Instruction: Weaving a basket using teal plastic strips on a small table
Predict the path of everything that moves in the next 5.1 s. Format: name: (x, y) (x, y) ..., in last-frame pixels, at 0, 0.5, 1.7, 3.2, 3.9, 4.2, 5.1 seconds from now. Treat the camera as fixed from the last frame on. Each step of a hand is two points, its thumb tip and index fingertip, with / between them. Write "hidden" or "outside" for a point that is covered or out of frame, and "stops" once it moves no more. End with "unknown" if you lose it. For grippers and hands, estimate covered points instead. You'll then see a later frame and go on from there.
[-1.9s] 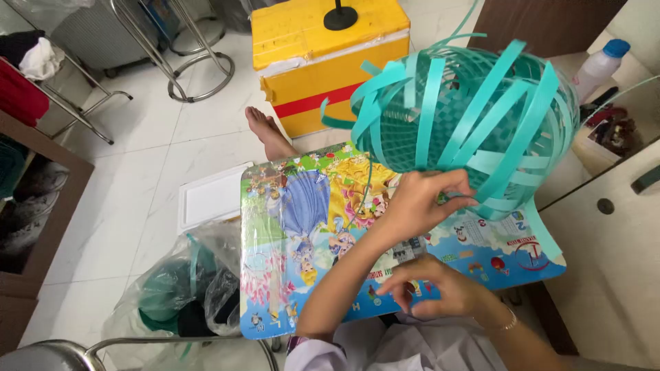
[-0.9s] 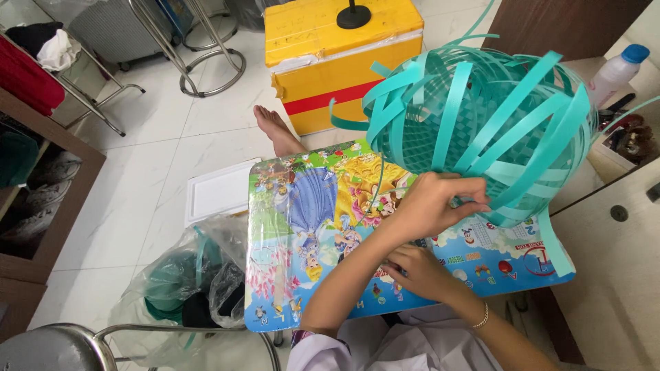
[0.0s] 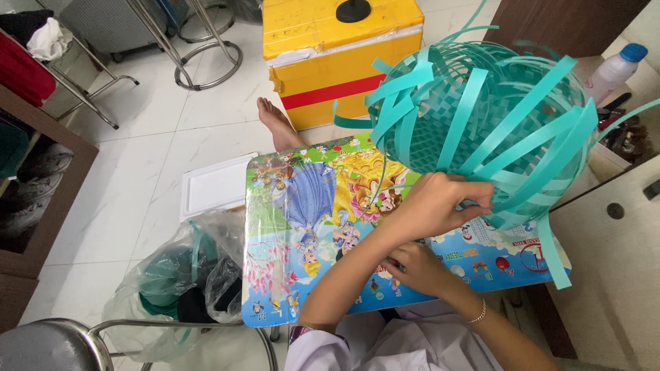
teal woven plastic basket: (481, 132) (476, 128) (441, 121) (442, 129) (444, 134) stops
left hand: (483, 213)/(497, 200) (483, 207)/(487, 197) (428, 198)/(429, 187) (435, 208)/(435, 201) (446, 210)/(439, 206) (445, 210)/(436, 205) (450, 211)/(444, 204)
right hand: (384, 262)/(387, 264) (383, 261)/(390, 268) (503, 191)/(505, 166) (475, 202)/(470, 194) (489, 219)/(489, 225) (489, 225)/(492, 226) (485, 198)/(538, 145)

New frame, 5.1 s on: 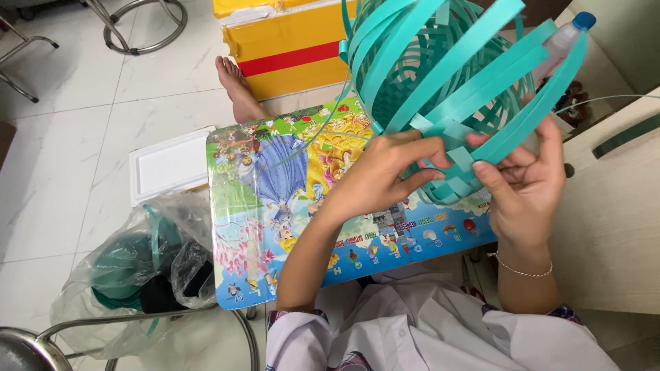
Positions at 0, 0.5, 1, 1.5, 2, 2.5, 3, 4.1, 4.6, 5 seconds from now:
teal woven plastic basket: (443, 91) (450, 89) (456, 85) (458, 85) (458, 85) (464, 85) (464, 84) (454, 91) (463, 89) (470, 86)
left hand: (446, 175)/(442, 169) (458, 177)/(472, 145) (463, 175)/(481, 158) (468, 180)/(484, 166) (472, 176)/(470, 141) (482, 167)/(485, 149) (475, 162)/(483, 147) (483, 176)/(496, 161) (475, 176)/(490, 167) (477, 167)/(487, 154)
right hand: (477, 161)/(529, 104) (478, 156)/(501, 151) (484, 156)/(510, 159) (494, 168)/(520, 165) (500, 168)/(535, 172) (506, 170)/(542, 178) (528, 174)/(543, 177) (520, 170)/(538, 132) (548, 176)/(530, 181) (546, 177)/(529, 179)

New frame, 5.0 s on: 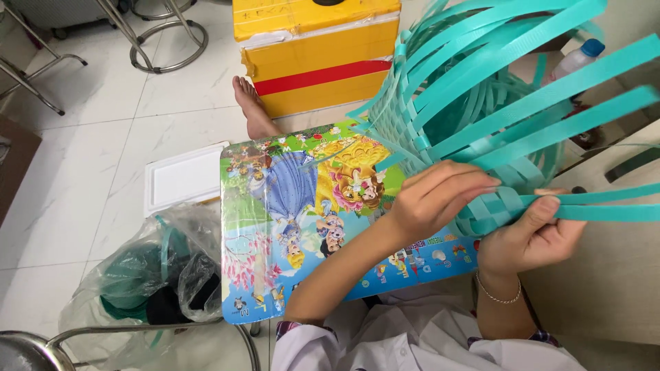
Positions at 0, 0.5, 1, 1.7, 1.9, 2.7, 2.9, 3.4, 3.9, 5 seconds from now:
teal woven plastic basket: (476, 113) (456, 119) (450, 126) (474, 140) (480, 140) (479, 145) (477, 147) (474, 144) (483, 139) (481, 144)
left hand: (483, 192)/(494, 180) (517, 225)/(484, 195) (507, 204)/(444, 216) (498, 203)/(441, 223) (496, 205)/(442, 221) (491, 210)/(448, 223) (498, 209)/(454, 225) (497, 211)/(454, 224) (466, 185)/(420, 210) (468, 197)/(408, 209)
right hand: (553, 203)/(536, 204) (510, 223)/(496, 218) (504, 230)/(489, 218) (510, 254)/(502, 243) (512, 254)/(504, 246) (510, 265)/(499, 252) (517, 264)/(505, 251) (516, 258)/(502, 244) (508, 259)/(495, 254) (496, 255)/(487, 243)

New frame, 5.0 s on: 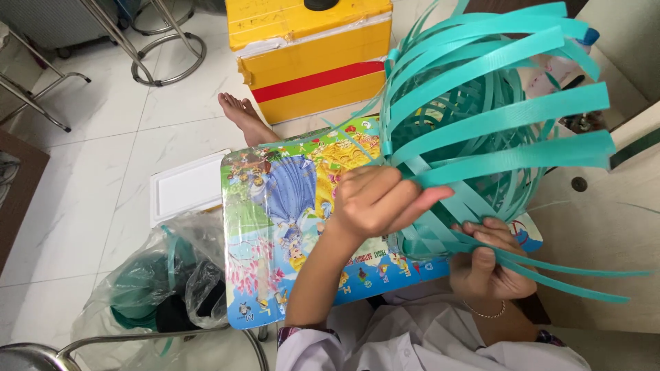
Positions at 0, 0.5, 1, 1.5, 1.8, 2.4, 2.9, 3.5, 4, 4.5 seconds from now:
teal woven plastic basket: (464, 139) (465, 134) (461, 137) (470, 135) (468, 134) (467, 141) (466, 139) (450, 132) (453, 129) (458, 130)
left hand: (452, 192)/(394, 206) (429, 168)/(402, 182) (454, 172)/(426, 191) (467, 207)/(428, 197) (467, 199)/(439, 198) (468, 220)/(449, 211) (471, 218)/(452, 207) (467, 186)/(448, 190) (471, 184)/(455, 187) (476, 194)/(466, 189)
right hand: (487, 248)/(479, 236) (482, 225)/(471, 225) (493, 218)/(487, 210) (523, 227)/(519, 210) (500, 228)/(526, 199) (477, 237)/(499, 217) (485, 229)/(494, 209) (511, 230)/(516, 221) (502, 201)/(510, 205) (492, 203)/(513, 175)

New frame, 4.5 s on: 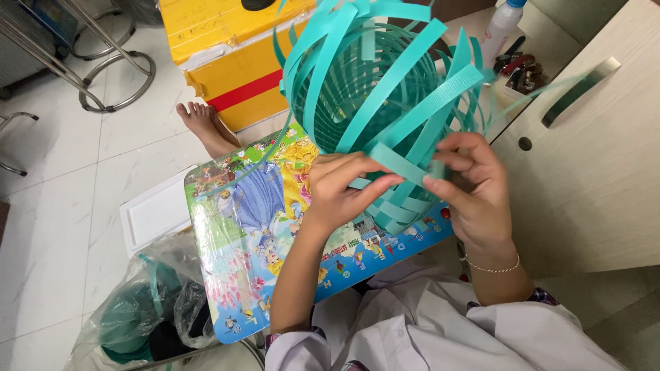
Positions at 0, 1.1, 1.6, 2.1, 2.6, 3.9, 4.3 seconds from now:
left hand: (405, 174)/(395, 171) (415, 178)/(405, 168) (402, 159)/(388, 143) (399, 158)/(390, 123) (391, 148)/(396, 129) (400, 159)/(387, 160) (397, 158)/(384, 157)
right hand: (429, 179)/(443, 149) (416, 183)/(430, 152) (427, 181)/(437, 165) (427, 172)/(440, 156) (425, 176)/(435, 170) (424, 177)/(434, 152) (433, 177)/(444, 158)

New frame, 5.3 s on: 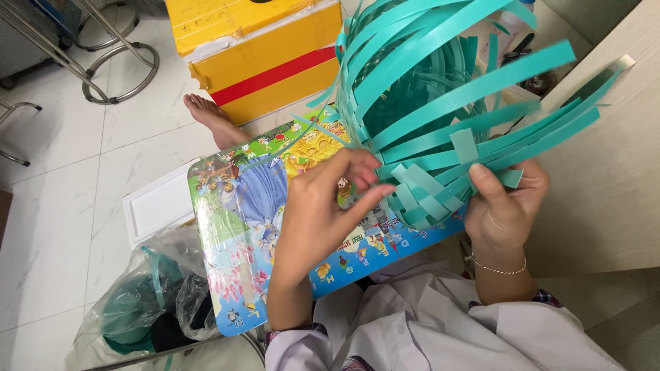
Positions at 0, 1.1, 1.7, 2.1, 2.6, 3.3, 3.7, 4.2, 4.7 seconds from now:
teal woven plastic basket: (428, 111) (439, 107) (427, 122) (421, 126) (417, 124) (376, 114) (368, 113) (360, 106) (372, 108)
left hand: (396, 190)/(376, 170) (403, 170)/(403, 130) (423, 183)/(433, 160) (440, 201)/(433, 178) (434, 215)/(421, 183) (392, 187)/(366, 154) (373, 161)/(363, 147) (356, 137)/(337, 142) (379, 159)/(349, 159)
right hand: (476, 168)/(487, 157) (461, 175)/(471, 165) (479, 181)/(513, 143) (485, 192)/(516, 173) (460, 207)/(494, 194) (386, 168)/(393, 168) (379, 161)/(384, 157) (403, 144)/(404, 124) (410, 142)/(401, 140)

